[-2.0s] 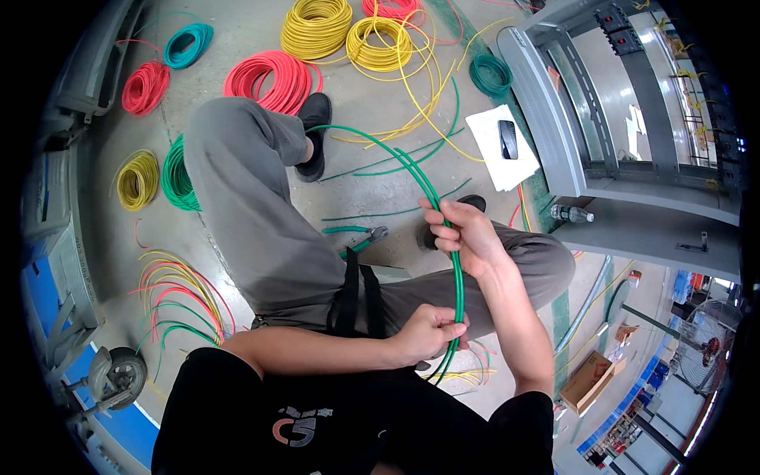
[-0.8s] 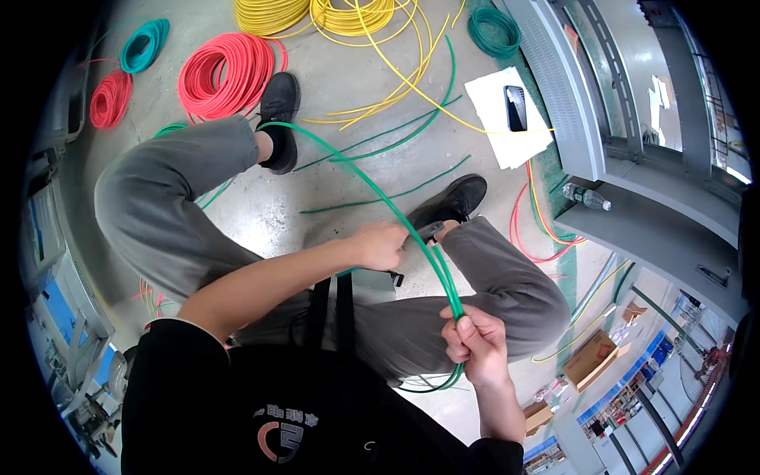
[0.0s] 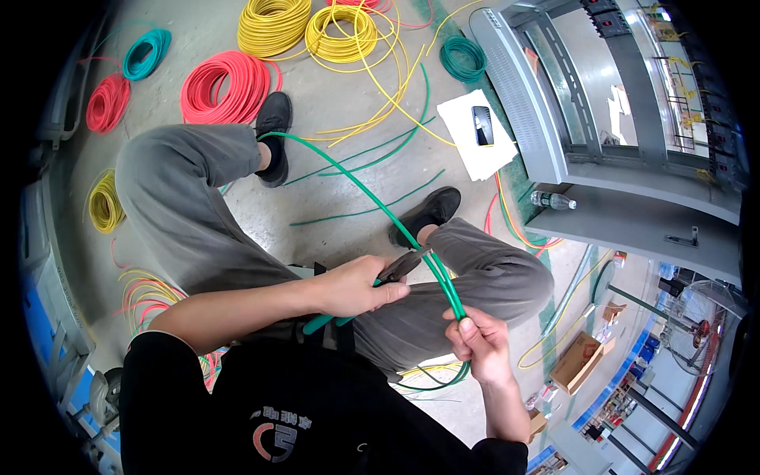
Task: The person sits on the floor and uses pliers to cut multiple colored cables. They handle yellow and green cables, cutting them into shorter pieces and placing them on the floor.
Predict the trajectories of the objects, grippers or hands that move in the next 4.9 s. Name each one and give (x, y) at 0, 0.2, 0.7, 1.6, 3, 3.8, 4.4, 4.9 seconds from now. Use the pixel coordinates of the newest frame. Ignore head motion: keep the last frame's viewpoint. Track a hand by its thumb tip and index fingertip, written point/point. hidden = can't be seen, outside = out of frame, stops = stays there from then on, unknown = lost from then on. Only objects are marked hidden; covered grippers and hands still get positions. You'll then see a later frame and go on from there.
green-handled pliers: (386, 277) (398, 279) (352, 253) (325, 235) stops
green cable piece: (463, 323) (479, 327) (696, 278) (571, 165) (386, 223) stops
green cable piece: (457, 313) (473, 319) (705, 254) (416, 232) (393, 259) (418, 249) (383, 223) (429, 280)
left hand: (402, 296)/(399, 290) (421, 293)/(407, 291) (352, 256)/(350, 251) (385, 253)/(382, 249) (365, 265)/(359, 259) (372, 258)/(365, 254) (372, 234)/(362, 235) (357, 282)/(356, 279)
right hand: (465, 321)/(447, 316) (483, 323)/(465, 319) (700, 279)/(699, 245) (608, 163)/(596, 145) (565, 158)/(575, 152) (551, 157)/(547, 155) (436, 236)/(438, 230) (394, 149)/(389, 151)

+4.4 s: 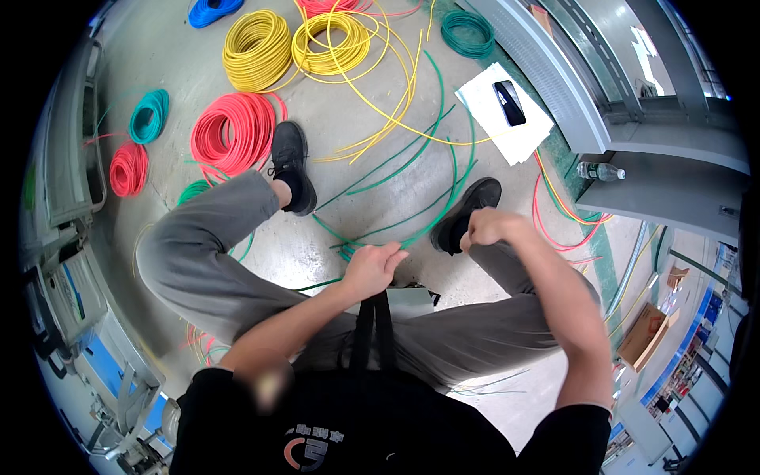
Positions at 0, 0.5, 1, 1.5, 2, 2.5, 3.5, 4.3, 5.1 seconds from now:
green cable piece: (416, 237) (462, 291) (450, 278) (449, 312) (420, 240) (385, 156) (413, 214) stops
green cable piece: (425, 145) (419, 153) (552, 90) (604, 93) (653, 119) (677, 148) (574, 61) (516, 52) (467, 275)
green cable piece: hidden hidden hidden hidden hidden hidden (223, 248) (67, 278) (432, 173)
left hand: (401, 257)/(393, 258) (382, 319)/(382, 314) (383, 308)/(368, 308) (393, 324)/(372, 322) (399, 250)/(383, 257) (369, 170)/(367, 168) (220, 249)/(222, 244) unknown
right hand: (473, 243)/(476, 233) (419, 150)/(415, 151) (556, 93)/(544, 89) (603, 86)/(590, 74) (651, 116)/(638, 93) (667, 170)/(650, 137) (582, 98)/(558, 88) (541, 145)/(506, 128) (498, 175)/(478, 151)

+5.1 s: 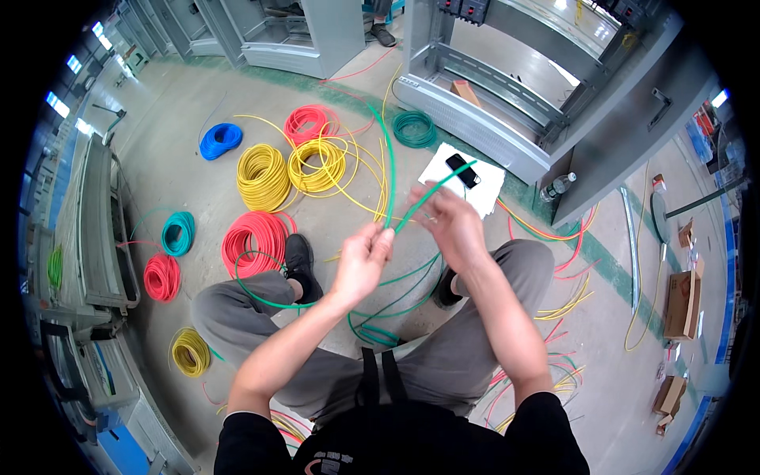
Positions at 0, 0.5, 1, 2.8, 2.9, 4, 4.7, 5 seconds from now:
green-handled pliers: (378, 337) (378, 337) (378, 337) (378, 337) (378, 337) (378, 337) (378, 337) (400, 346)
green cable piece: (398, 228) (426, 249) (423, 241) (437, 122) (427, 108) (465, 171) (483, 174) (503, 184)
green cable piece: (389, 214) (420, 260) (417, 259) (441, 116) (431, 97) (458, 178) (472, 194) (498, 213)
left hand: (394, 233)/(396, 244) (376, 195)/(382, 186) (390, 195)/(394, 178) (438, 131)/(441, 152) (429, 111)/(434, 130) (394, 240)/(395, 243) (449, 307)/(458, 295) (398, 344)/(398, 336)
right hand: (428, 201)/(416, 195) (404, 181)/(388, 188) (404, 195)/(390, 209) (473, 95)/(437, 93) (458, 103)/(420, 103) (475, 137)/(476, 135) (493, 146)/(483, 154) (512, 162)/(506, 166)

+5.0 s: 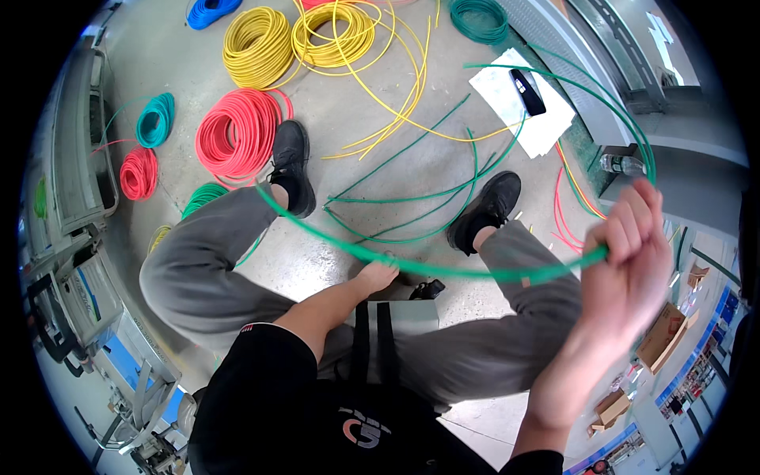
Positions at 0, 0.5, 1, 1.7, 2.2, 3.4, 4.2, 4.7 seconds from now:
green-handled pliers: (394, 273) (427, 240) (496, 222) (491, 235) (439, 196) (386, 266) stops
green cable piece: (635, 214) (616, 168) (620, 161) (623, 170) (630, 168) (718, 231) (724, 284) (718, 255)
green cable piece: (606, 252) (592, 175) (578, 148) (567, 145) (567, 145) (454, 200) (427, 237) (427, 237)
left hand: (392, 270)/(394, 260) (425, 250)/(424, 231) (495, 244)/(490, 175) (504, 240)/(506, 216) (452, 202)/(443, 209) (418, 239)/(421, 222) (394, 212)/(394, 205) (381, 193)/(379, 179)
right hand: (660, 189)/(658, 200) (640, 147)/(637, 154) (645, 143)/(637, 151) (655, 150)/(644, 157) (663, 154)/(647, 148) (701, 234)/(676, 193) (713, 296)/(711, 268) (710, 279)/(703, 256)

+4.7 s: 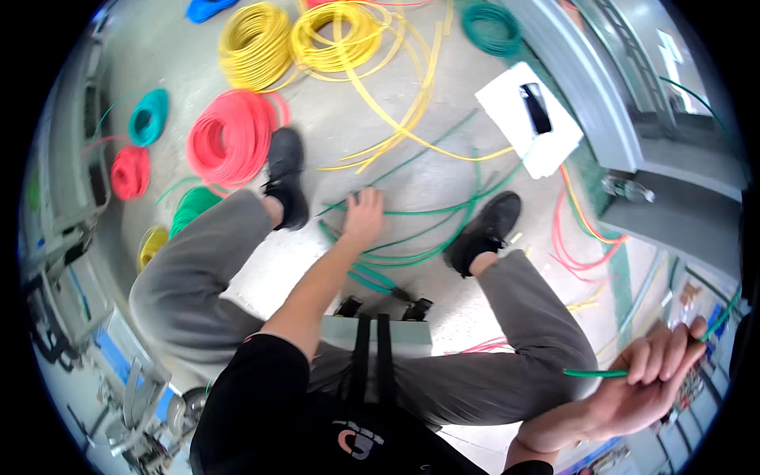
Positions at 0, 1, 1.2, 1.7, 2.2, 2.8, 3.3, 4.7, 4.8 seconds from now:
green cable piece: (712, 330) hidden hidden hidden hidden hidden hidden hidden (643, 400)
green cable piece: (422, 260) (410, 256) outside hidden hidden hidden hidden hidden hidden
thin dark green wire: (410, 159) (418, 195) (401, 232) hidden outside outside (408, 275) (132, 30) (129, 40)
left hand: (375, 211)/(374, 195) (318, 218)/(319, 209) (236, 285)/(225, 289) (199, 368)/(248, 342) (418, 216)/(453, 217) (268, 149)/(281, 143) (218, 236)/(222, 215) (148, 161)/(164, 176) (141, 167)/(153, 181)
right hand: (700, 350)/(698, 331) (709, 319)/(704, 284) (715, 307)/(716, 272) (650, 274)/(625, 224) (512, 188)/(491, 126) (539, 215)/(496, 187) (657, 291)/(616, 283) (680, 289)/(679, 294) (666, 300)/(667, 303)

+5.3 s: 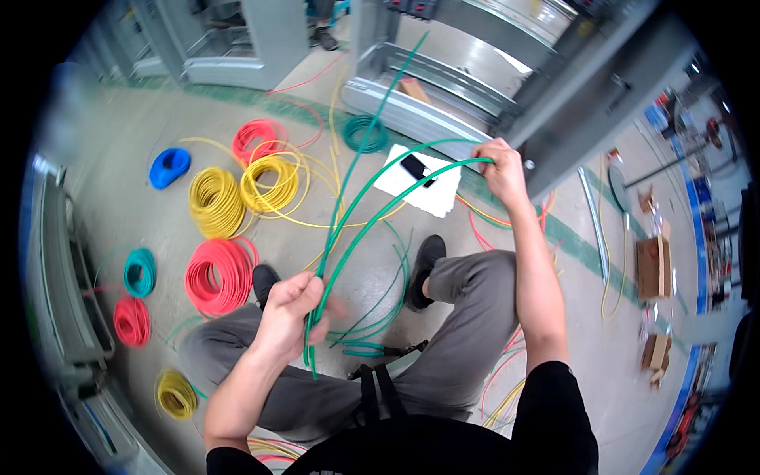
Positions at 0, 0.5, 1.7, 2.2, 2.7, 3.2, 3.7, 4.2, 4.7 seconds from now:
green cable piece: (386, 318) (386, 318) (386, 318) (386, 318) (386, 318) (392, 308) (378, 280) (331, 229) (306, 255)
green cable piece: (382, 327) (382, 327) (382, 327) (382, 327) (388, 322) (391, 320) (382, 284) (341, 226) (326, 254)
green cable piece: (398, 199) (469, 289) (600, 312) (538, 292) (525, 271) (525, 271) hidden hidden hidden
green cable piece: (362, 190) (472, 260) (603, 310) (542, 291) (529, 272) (529, 272) hidden hidden hidden
thin dark green wire: (359, 154) (447, 265) (584, 312) (530, 302) (521, 308) hidden hidden hidden hidden
thin dark green wire: (380, 299) (380, 299) (380, 299) (380, 299) (380, 299) (380, 299) (388, 275) (351, 232) (336, 255)
left hand: (318, 276)/(334, 288) (377, 294)/(384, 298) (332, 240)/(330, 234) (280, 273)/(277, 268) (352, 302)/(349, 299) (380, 325)/(372, 317) (376, 293)/(373, 291) (315, 253)/(311, 246) (319, 266)/(320, 252)
right hand: (485, 164)/(481, 165) (448, 248)/(439, 226) (569, 317)/(565, 312) (497, 303)/(498, 304) (494, 280)/(496, 280) (467, 306)/(464, 306) (501, 206)/(495, 197) (389, 221)/(388, 223) (346, 257)/(346, 256)

